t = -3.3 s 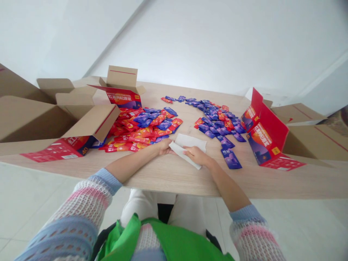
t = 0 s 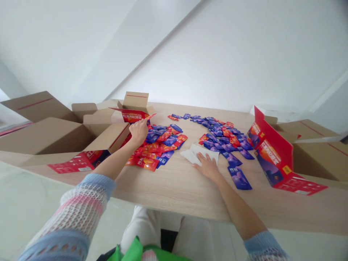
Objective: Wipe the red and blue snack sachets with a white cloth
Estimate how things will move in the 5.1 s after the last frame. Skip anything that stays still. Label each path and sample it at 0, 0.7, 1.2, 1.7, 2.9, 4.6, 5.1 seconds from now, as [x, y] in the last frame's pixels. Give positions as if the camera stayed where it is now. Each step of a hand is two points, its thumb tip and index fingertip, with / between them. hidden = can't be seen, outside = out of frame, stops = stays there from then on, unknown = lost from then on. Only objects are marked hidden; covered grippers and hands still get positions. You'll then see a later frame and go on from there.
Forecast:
white cloth: [199, 154] [194, 161] [198, 159] [205, 153] [190, 157] [191, 160] [195, 160]
right hand: [194, 165]/[197, 154] [194, 170]/[183, 164] [197, 168]/[187, 164] [199, 158]/[197, 155] [187, 167]/[181, 160] [183, 171]/[181, 161] [189, 167]/[188, 164]

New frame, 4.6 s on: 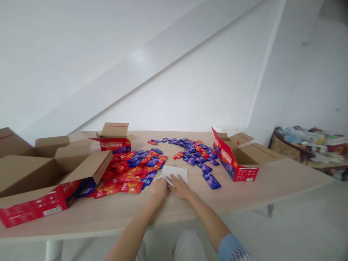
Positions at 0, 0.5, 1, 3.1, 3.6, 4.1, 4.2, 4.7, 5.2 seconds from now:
white cloth: [173, 175] [177, 174] [179, 169] [174, 166] [177, 168] [188, 168] [187, 168] [177, 170] [183, 168]
right hand: [168, 186]/[165, 178] [173, 181]/[172, 180] [173, 175]/[173, 170] [171, 171]/[171, 173] [172, 173]/[173, 167] [182, 168]/[183, 167] [182, 168]/[182, 167] [172, 177]/[173, 169] [178, 173]/[179, 167]

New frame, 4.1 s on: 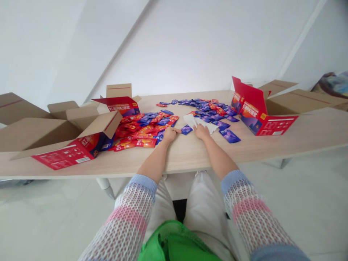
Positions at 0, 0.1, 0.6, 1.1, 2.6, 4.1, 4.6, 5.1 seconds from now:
white cloth: [200, 124] [199, 124] [188, 126] [194, 124] [202, 124] [194, 128] [197, 128] [199, 128]
left hand: [179, 129]/[177, 127] [178, 130]/[178, 128] [173, 133]/[179, 132] [177, 131]/[180, 132] [177, 124]/[180, 126] [178, 130]/[180, 126] [177, 132]/[180, 127] [179, 128]/[180, 126]
right hand: [194, 124]/[195, 123] [193, 124]/[193, 123] [183, 133]/[183, 126] [189, 129]/[190, 124] [196, 123]/[195, 122] [182, 132]/[180, 126] [193, 126]/[194, 130] [185, 130]/[184, 125]

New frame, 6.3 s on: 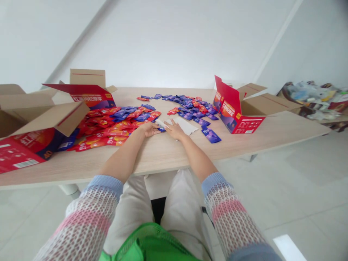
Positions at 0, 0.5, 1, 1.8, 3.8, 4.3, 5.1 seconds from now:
white cloth: [181, 126] [185, 125] [172, 125] [184, 124] [182, 128] [180, 129] [178, 128]
right hand: [164, 127]/[164, 122] [171, 124]/[172, 121] [162, 125]/[161, 123] [169, 124]/[171, 121] [172, 129]/[173, 125] [170, 132]/[169, 129] [158, 134]/[157, 131]

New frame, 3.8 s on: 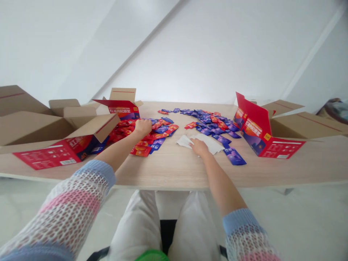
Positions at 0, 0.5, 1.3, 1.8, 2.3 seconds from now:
white cloth: [200, 143] [198, 144] [195, 143] [192, 133] [197, 142]
red snack sachet: [190, 125] [190, 125] [194, 122] [183, 119] [182, 142]
left hand: [150, 124]/[150, 124] [153, 119]/[151, 119] [194, 127]/[191, 124] [178, 124]/[181, 118] [180, 148]/[183, 131]
right hand: [190, 143]/[190, 139] [187, 146]/[186, 142] [176, 147]/[174, 143] [201, 131]/[199, 129] [187, 137]/[186, 135]

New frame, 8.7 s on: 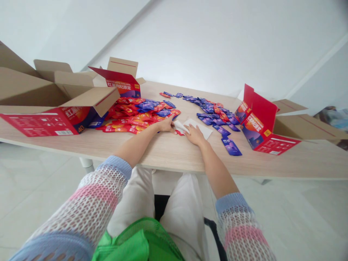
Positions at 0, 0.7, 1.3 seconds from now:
white cloth: [194, 129] [194, 132] [210, 133]
right hand: [184, 132]/[183, 126] [195, 134]/[188, 132] [191, 127]/[191, 126]

